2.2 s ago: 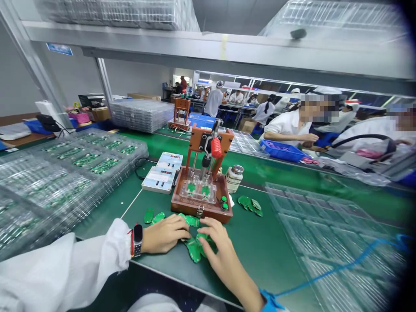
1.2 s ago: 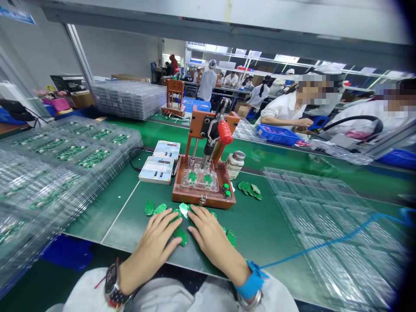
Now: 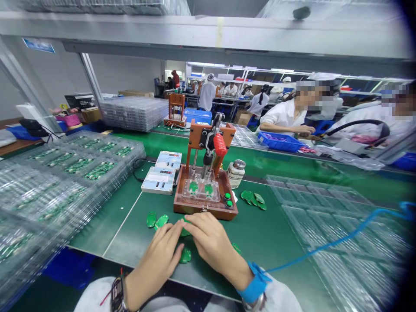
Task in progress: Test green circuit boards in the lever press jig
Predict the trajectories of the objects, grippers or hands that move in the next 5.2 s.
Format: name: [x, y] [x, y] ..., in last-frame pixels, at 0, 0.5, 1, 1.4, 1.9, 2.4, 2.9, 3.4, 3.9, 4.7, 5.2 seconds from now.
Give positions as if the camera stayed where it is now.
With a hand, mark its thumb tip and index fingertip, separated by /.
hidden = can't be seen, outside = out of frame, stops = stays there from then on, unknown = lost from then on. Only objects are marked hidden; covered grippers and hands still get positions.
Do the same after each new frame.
red press lever handle: [220, 146] [221, 143] [218, 99] stops
green circuit board: [194, 186] [194, 186] [194, 186] [194, 186] [194, 187] [194, 184] [194, 184] [223, 190] [248, 195] hidden hidden
green circuit board: hidden hidden hidden [185, 233] [182, 232] [184, 233] [181, 232] [178, 233] [180, 229] [194, 187] [194, 186]
green circuit board: hidden hidden hidden hidden hidden hidden [189, 233] [189, 233] [189, 233] [191, 227] [210, 188]
green circuit board: [185, 255] [190, 262] [190, 266] stops
left hand: [181, 244]/[188, 227] [193, 264]/[196, 232] [194, 249]/[193, 227] [183, 239]/[191, 224] [179, 236]/[188, 221] [186, 243]/[194, 228] [189, 244]/[194, 231] [176, 246]/[192, 224] [180, 241]/[190, 225] [197, 194]/[197, 182] [196, 192]/[198, 182]
right hand: [196, 230]/[181, 225] [216, 145]/[213, 123] [248, 107]/[239, 108] [206, 194]/[203, 186] [197, 192]/[192, 185] [190, 193]/[186, 187] [190, 191]/[186, 186] [247, 199]/[240, 192] [250, 199]/[248, 194] [191, 244]/[186, 231] [207, 196]/[205, 188]

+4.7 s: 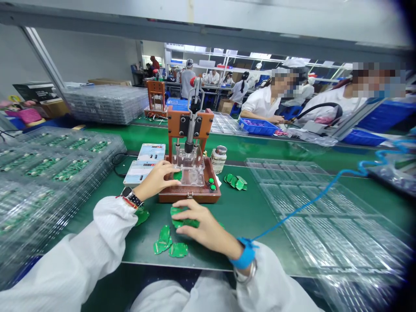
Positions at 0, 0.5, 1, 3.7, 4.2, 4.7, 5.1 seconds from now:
red press lever handle: [193, 82] [193, 82] [193, 82] [193, 140] [192, 135] stops
bunch of green circuit boards: [235, 182] [235, 182] [235, 182] [235, 182] [232, 178] [234, 175] [241, 168]
green circuit board: [177, 214] [194, 176] [192, 175] hidden [193, 178] stops
right hand: [177, 230]/[171, 219] [191, 183]/[189, 176] [192, 183]/[189, 178] [188, 142]/[186, 148] [225, 179]/[228, 168] [228, 176]/[227, 176] [243, 172]/[241, 171]

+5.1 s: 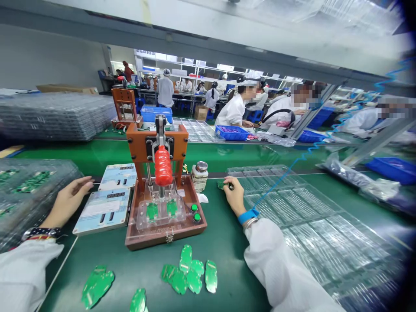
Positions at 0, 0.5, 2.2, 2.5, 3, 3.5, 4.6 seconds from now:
bunch of green circuit boards: [224, 185] [222, 185] [216, 157] [218, 174] stops
green circuit board: [96, 283] [96, 283] [96, 283] [96, 283] [96, 283] [112, 280] hidden
green circuit board: [100, 290] [100, 290] [100, 290] [100, 290] [100, 290] hidden [130, 293]
left hand: [97, 183]/[95, 181] [94, 186]/[95, 184] [97, 187]/[100, 188] [97, 189]/[98, 186] [87, 207]/[96, 193] outside/[151, 273] [120, 308]/[131, 271]
right hand: [226, 186]/[224, 185] [219, 186]/[219, 187] [222, 165]/[228, 157] [225, 183]/[232, 173] [177, 278]/[164, 269] [190, 266]/[176, 257] unknown

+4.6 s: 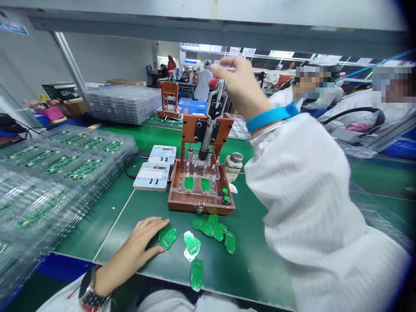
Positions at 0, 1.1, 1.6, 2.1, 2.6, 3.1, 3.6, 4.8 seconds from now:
green circuit board: [189, 183] [189, 182] [189, 184] [218, 187] [244, 189] stops
green circuit board: hidden hidden [170, 240] [166, 233] [154, 231] [154, 231] [177, 190] [190, 184]
green circuit board: [168, 237] [168, 238] [167, 237] [165, 236] [164, 235] [161, 237] [209, 193] [208, 184]
left hand: [160, 243]/[169, 223] [162, 249]/[180, 222] [174, 250]/[183, 230] [173, 235]/[179, 227] [152, 237]/[164, 219] [148, 238]/[161, 219] [176, 196]/[181, 184] [190, 189]/[193, 177]

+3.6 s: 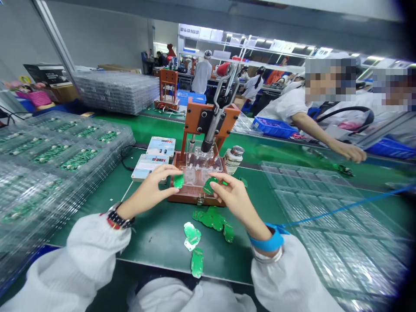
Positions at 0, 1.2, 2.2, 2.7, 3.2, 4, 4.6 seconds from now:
red press lever handle: [224, 69] [224, 69] [224, 69] [224, 69] [225, 67] [223, 139] [221, 142]
green circuit board: [179, 181] [191, 176] stops
green circuit board: [211, 185] [208, 177] stops
left hand: [177, 187]/[182, 175] [190, 181]/[193, 169] [191, 180]/[196, 168] [191, 180]/[191, 154] [160, 158]/[161, 148] [162, 170]/[167, 151] [158, 174]/[167, 151]
right hand: [207, 185]/[204, 179] [207, 181]/[205, 173] [205, 184]/[204, 180] [204, 185]/[203, 181] [234, 47]/[220, 72] [218, 132]/[210, 145] [214, 136]/[210, 143]

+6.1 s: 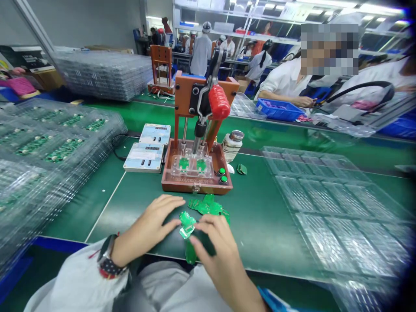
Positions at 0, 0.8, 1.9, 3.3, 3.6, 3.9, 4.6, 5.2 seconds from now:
red press lever handle: [219, 101] [219, 101] [219, 101] [217, 103] outside [214, 27] stops
green circuit board: [187, 224] [185, 220] [177, 231] [180, 231] [180, 231] [180, 230] [179, 232] [170, 173]
left hand: [179, 220]/[187, 205] [178, 224]/[189, 208] [176, 237]/[186, 214] [187, 243]/[194, 221] [184, 237]/[192, 222] [185, 236]/[192, 224] [184, 236]/[192, 225] [168, 180]/[170, 171]
right hand: [195, 235]/[193, 227] [199, 226]/[187, 216] [190, 241]/[188, 223] [209, 122]/[202, 96] unknown

